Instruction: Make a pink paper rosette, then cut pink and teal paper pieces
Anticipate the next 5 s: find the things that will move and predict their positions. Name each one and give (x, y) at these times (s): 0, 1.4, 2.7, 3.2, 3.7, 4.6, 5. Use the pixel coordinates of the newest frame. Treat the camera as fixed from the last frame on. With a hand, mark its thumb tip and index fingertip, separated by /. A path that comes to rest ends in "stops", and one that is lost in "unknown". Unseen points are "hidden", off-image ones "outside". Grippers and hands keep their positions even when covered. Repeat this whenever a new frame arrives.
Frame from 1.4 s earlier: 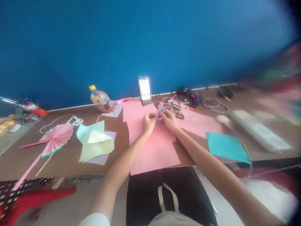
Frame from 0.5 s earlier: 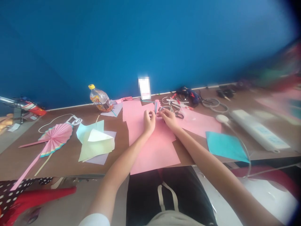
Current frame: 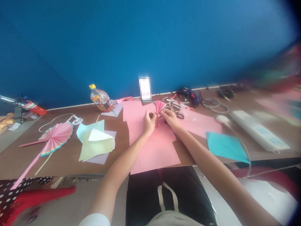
left hand: (155, 114)/(154, 115) (158, 117)/(159, 116) (160, 118)/(155, 110) (160, 117)/(156, 112) stops

